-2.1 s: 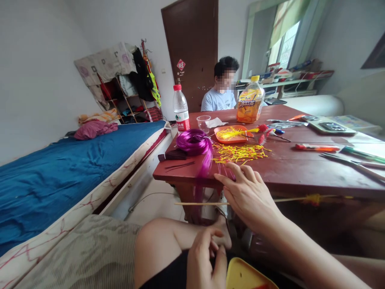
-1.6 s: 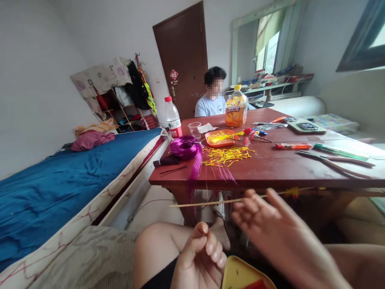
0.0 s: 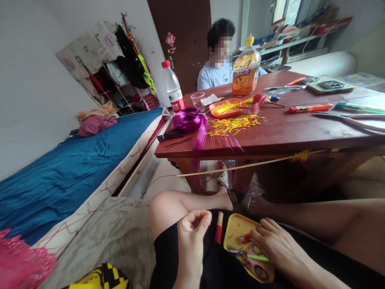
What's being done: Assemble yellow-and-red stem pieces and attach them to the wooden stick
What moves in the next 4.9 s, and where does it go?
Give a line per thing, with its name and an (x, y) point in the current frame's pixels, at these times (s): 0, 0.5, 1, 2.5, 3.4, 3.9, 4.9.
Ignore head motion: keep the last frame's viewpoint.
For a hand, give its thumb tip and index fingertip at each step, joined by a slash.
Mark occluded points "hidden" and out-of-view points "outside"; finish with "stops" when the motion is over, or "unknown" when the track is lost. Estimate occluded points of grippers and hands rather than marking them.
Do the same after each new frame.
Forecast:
thin dark wire stem: (176, 143) (176, 143) (176, 143) (187, 140) (244, 250) (247, 260) (242, 256)
left hand: (210, 213)/(208, 214) (208, 212)/(211, 215) (211, 246)/(217, 247) (187, 139)/(190, 140) (244, 248)/(243, 243) (251, 259)/(249, 269) (240, 249)/(239, 263)
right hand: (251, 239)/(256, 245) (248, 228)/(239, 219) (247, 230)/(241, 229) (240, 227)/(243, 239) (251, 256)/(249, 253) (251, 263)/(252, 274) (252, 263)/(247, 269)

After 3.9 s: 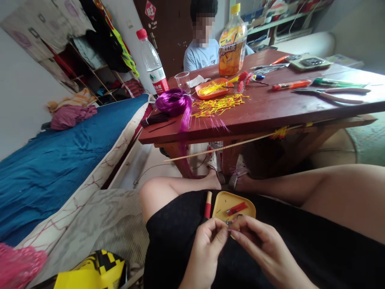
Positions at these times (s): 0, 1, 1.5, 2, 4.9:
left hand: (231, 227)/(230, 236) (222, 221)/(222, 232) stops

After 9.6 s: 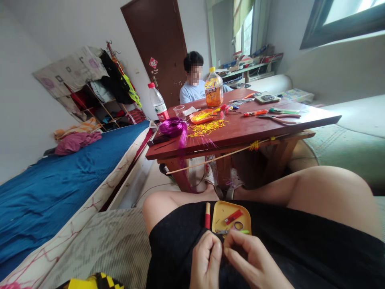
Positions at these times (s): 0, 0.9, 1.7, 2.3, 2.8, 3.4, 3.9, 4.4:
green-handled metal craft tool: (242, 232) hidden hidden (234, 234) (245, 246) (266, 269) (255, 247) hidden
thin dark wire stem: (223, 243) (217, 241) (235, 244) (213, 229) (209, 230) (216, 237) (215, 238) (219, 245)
left hand: (220, 239)/(220, 260) (215, 235)/(215, 253) (240, 247)/(241, 267) (214, 228)/(214, 241) (212, 228)/(213, 242) (217, 234)/(218, 250) (218, 238)/(218, 253) (217, 243)/(221, 259)
right hand: (222, 248)/(231, 260) (220, 248)/(222, 254) (242, 230)/(231, 210) (235, 232)/(235, 231) (236, 228)/(232, 228) (258, 247)/(255, 255) (265, 258)/(249, 245) unknown

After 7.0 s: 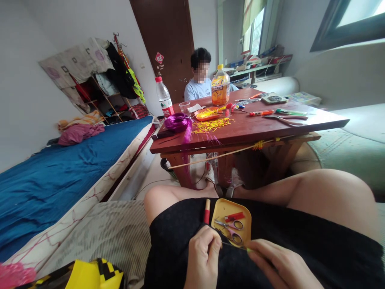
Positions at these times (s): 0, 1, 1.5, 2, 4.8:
thin dark wire stem: (223, 242) (219, 231) (217, 229) (217, 235) hidden
left hand: (221, 234)/(222, 255) (216, 234)/(220, 254) (210, 231)/(217, 248) (210, 231)/(214, 252) unknown
right hand: (252, 252)/(244, 256) (224, 221)/(221, 224) (227, 220)/(228, 229) (225, 240)/(220, 244) unknown

